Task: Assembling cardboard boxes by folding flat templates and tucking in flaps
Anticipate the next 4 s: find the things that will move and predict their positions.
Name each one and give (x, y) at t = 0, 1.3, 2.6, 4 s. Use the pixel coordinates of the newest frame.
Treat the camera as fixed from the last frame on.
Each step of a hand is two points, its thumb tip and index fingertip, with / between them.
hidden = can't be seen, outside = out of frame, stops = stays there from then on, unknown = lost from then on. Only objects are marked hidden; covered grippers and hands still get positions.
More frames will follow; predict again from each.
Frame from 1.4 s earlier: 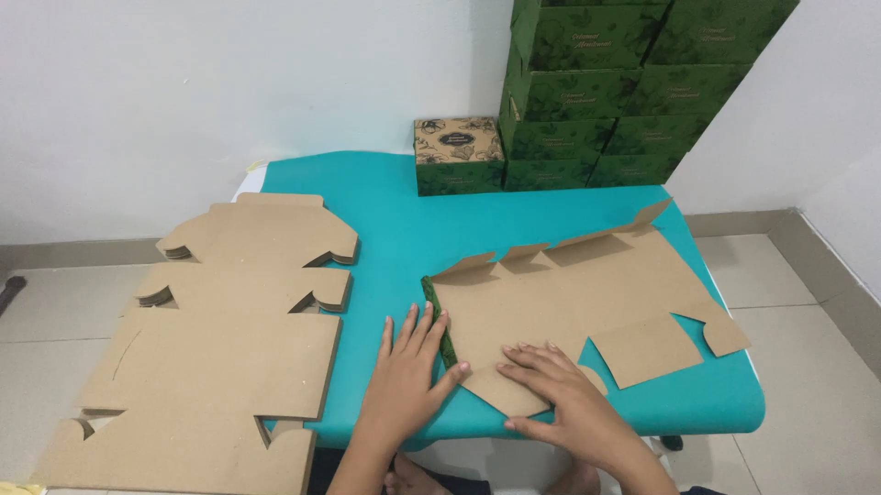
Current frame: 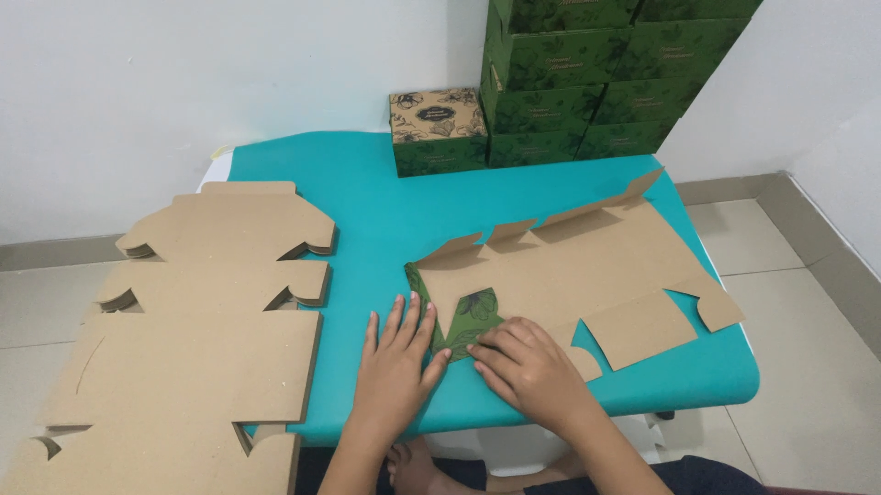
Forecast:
green and brown folding cardboard box: (562, 278) (527, 306) (510, 312) (504, 305)
left hand: (447, 352)/(428, 307) (444, 360)/(428, 321) (480, 379)/(475, 344) (506, 358)/(475, 344)
right hand: (479, 366)/(475, 348) (509, 426)/(509, 380) (540, 419)/(557, 363) (591, 422)/(597, 375)

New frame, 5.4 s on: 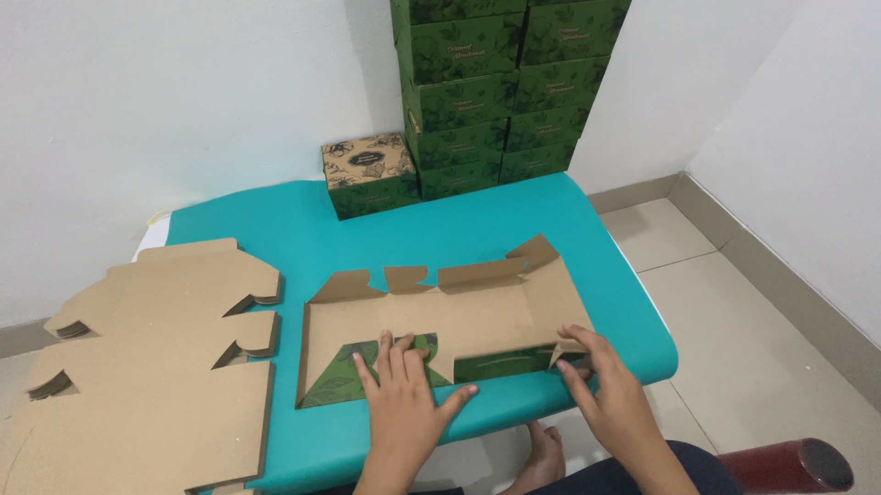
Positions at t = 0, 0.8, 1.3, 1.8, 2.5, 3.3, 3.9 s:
green and brown folding cardboard box: (443, 325) (430, 236) (431, 236) (429, 237) (420, 238) (449, 231) (443, 231)
left hand: (475, 385)/(424, 361) (460, 270)/(438, 250) (469, 258)/(465, 220) (466, 269)/(460, 234) (466, 267)/(464, 248) (435, 254)/(416, 219) (446, 260)/(447, 253)
right hand: (563, 367)/(567, 331) (509, 256)/(504, 233) (542, 261)/(540, 237) (529, 258)/(520, 237) (507, 262)/(486, 251) (538, 248)/(530, 223) (519, 259)/(507, 234)

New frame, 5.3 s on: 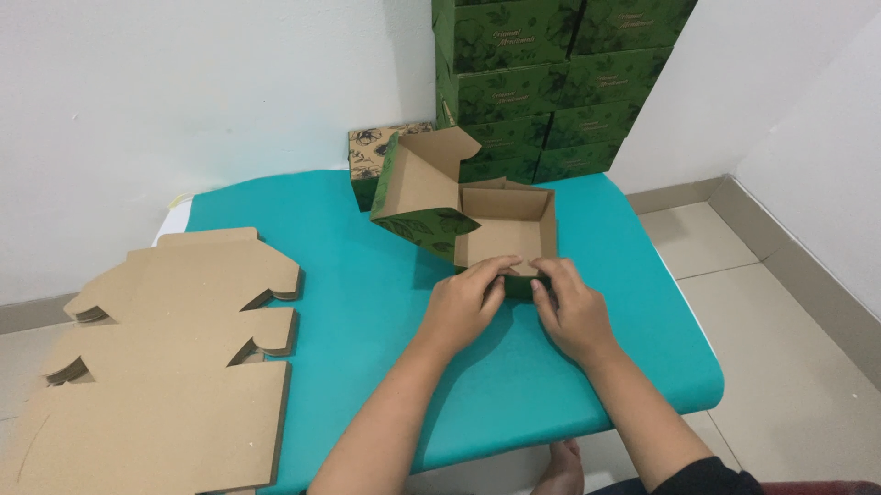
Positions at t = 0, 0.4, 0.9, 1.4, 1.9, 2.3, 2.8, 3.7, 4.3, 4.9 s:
green and brown folding cardboard box: (471, 220) (479, 234) (535, 228) (518, 255) (525, 246) (540, 228) stops
left hand: (497, 281)/(517, 258) (465, 262)/(476, 275) (476, 293)/(484, 301) (441, 253)/(471, 255) (396, 229)/(429, 225) (503, 291)/(503, 274) (500, 291)/(501, 276) (499, 291)/(502, 276) (495, 276)/(480, 281) (507, 281)/(500, 276)
right hand: (535, 279)/(531, 262) (628, 251)/(617, 233) (616, 242)/(601, 224) (579, 267)/(556, 260) (561, 280)/(556, 269) (543, 277)/(545, 267) (541, 270)/(539, 255) (549, 272)/(530, 259) (546, 276)/(531, 265) (547, 278)/(531, 268)

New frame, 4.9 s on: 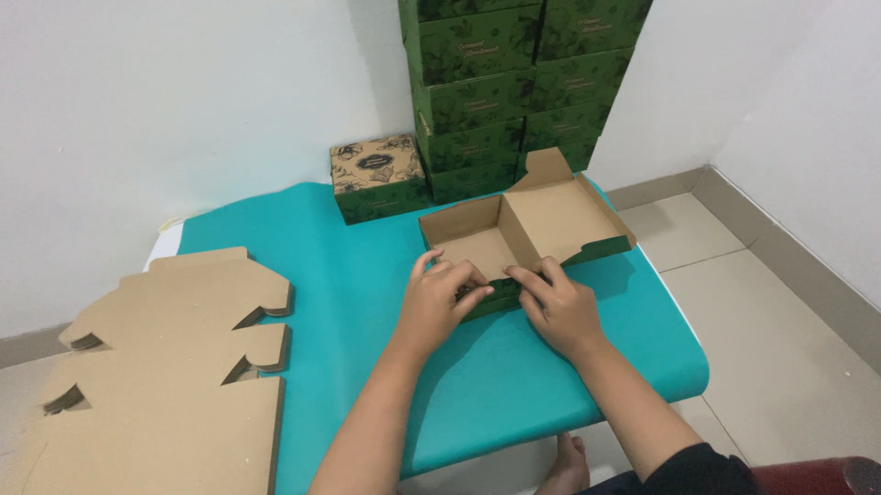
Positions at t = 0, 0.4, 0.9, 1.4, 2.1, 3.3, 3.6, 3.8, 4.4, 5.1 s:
green and brown folding cardboard box: (520, 234) (504, 248) (491, 283) (475, 255) (484, 260) (485, 274) (485, 276) (484, 273) (476, 261) (478, 267)
left hand: (486, 289)/(479, 284) (403, 239)/(419, 245) (423, 255)/(430, 238) (419, 242)/(409, 214) (436, 253)/(418, 214) (404, 268)/(406, 247) (401, 260)/(412, 225) (403, 253)/(408, 225) (427, 253)/(404, 217) (413, 270)/(421, 218)
right hand: (527, 282)/(511, 273) (539, 282)/(537, 291) (591, 214)/(570, 223) (533, 219)/(527, 176) (545, 240)/(547, 207) (543, 254)/(524, 213) (539, 255)/(534, 220) (542, 255)/(531, 225) (546, 258)/(533, 229) (555, 254)/(543, 224)

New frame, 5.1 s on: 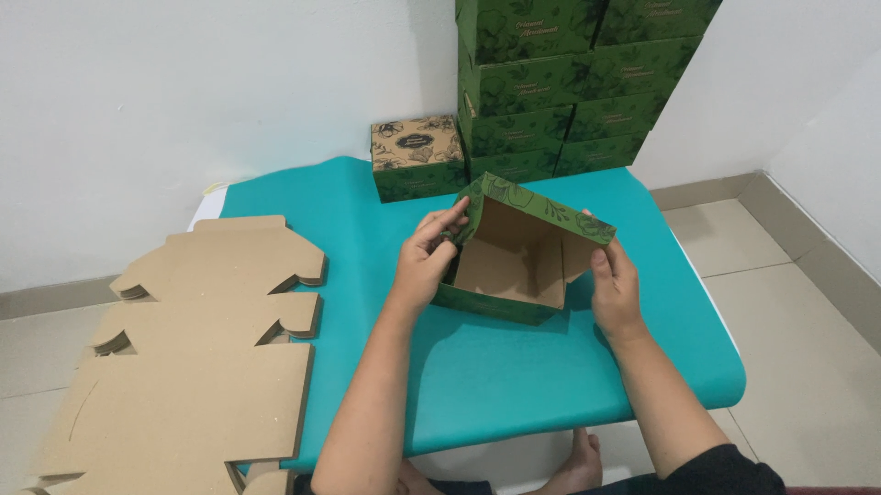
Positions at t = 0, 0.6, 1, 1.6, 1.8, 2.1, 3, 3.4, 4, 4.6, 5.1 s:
left hand: (452, 250)/(465, 198) (456, 249)/(464, 200) (451, 249)/(459, 202) (449, 239)/(456, 203) (461, 235)/(450, 202) (466, 252)/(459, 211) (448, 220)/(445, 235) (453, 224)/(448, 234) (461, 227)/(453, 231) (470, 240)/(447, 201) (448, 222)/(451, 206)
right hand: (601, 248)/(589, 216) (602, 246)/(591, 216) (599, 250)/(590, 221) (594, 250)/(580, 219) (589, 252)/(578, 222) (588, 253)/(576, 222) (604, 259)/(585, 230) (610, 260)/(585, 235) (583, 262)/(581, 220) (592, 254)/(580, 218) (578, 264)/(571, 225)

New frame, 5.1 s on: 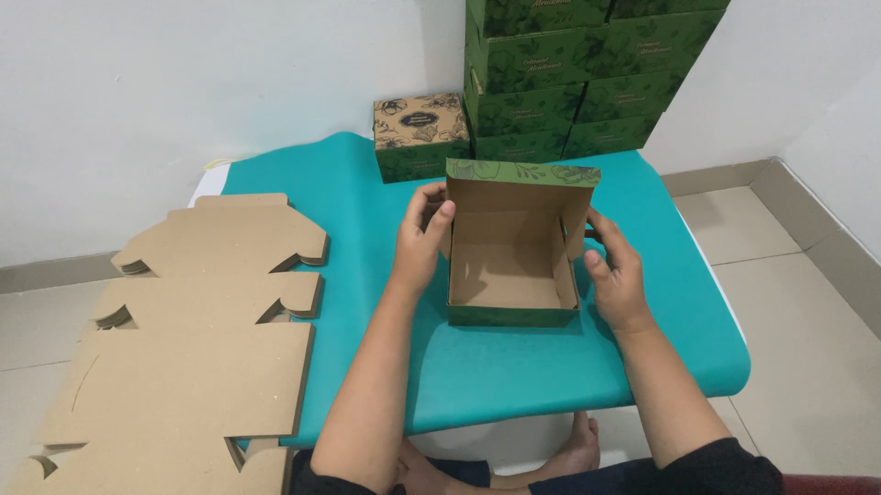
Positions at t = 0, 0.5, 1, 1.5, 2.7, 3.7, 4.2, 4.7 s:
green and brown folding cardboard box: (516, 243) (518, 245) (518, 246) (519, 247) (518, 248) (530, 245) (533, 246) (531, 258)
left hand: (453, 202)/(457, 186) (464, 208)/(456, 192) (462, 208)/(457, 195) (465, 210)/(455, 197) (461, 213)/(455, 199) (475, 232)/(478, 184) (479, 238)/(485, 188) (479, 243)/(492, 191)
right hand: (587, 249)/(581, 208) (587, 249)/(581, 207) (586, 249)/(581, 206) (586, 248)/(581, 206) (586, 249)/(581, 208) (615, 243)/(614, 190) (600, 238)/(606, 245) (607, 249)/(634, 187)

